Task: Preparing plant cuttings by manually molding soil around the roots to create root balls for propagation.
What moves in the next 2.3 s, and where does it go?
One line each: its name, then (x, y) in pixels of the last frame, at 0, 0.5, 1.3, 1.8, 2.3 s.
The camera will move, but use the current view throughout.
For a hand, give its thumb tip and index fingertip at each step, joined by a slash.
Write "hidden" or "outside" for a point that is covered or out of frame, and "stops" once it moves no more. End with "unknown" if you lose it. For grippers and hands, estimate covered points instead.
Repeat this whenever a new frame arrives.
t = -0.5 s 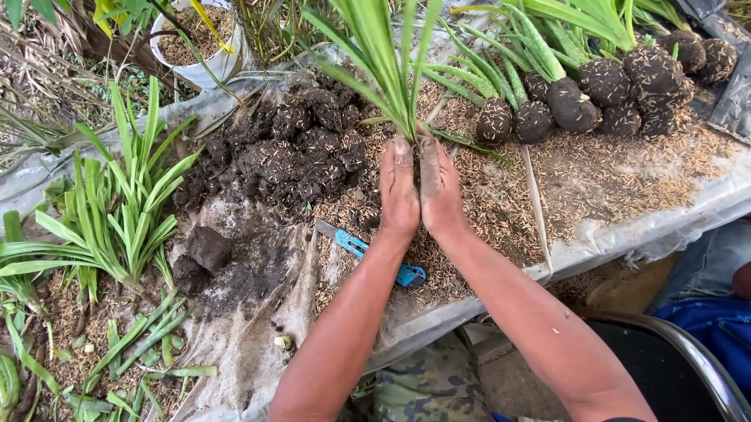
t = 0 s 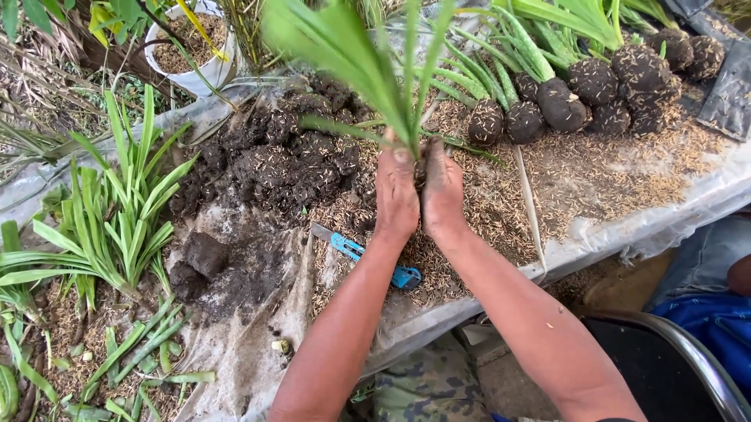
long-leaved green plant with soil root ball: (419, 162) (420, 162) (412, 153) (418, 162) outside
left hand: (405, 155)/(407, 120) (392, 142)/(405, 123) (380, 140)/(402, 125) (391, 146)/(421, 125) (455, 183)/(452, 173)
right hand: (420, 139)/(393, 168) (412, 134)/(395, 176) (402, 163)/(412, 131) (412, 181)/(420, 150) (640, 3)/outside

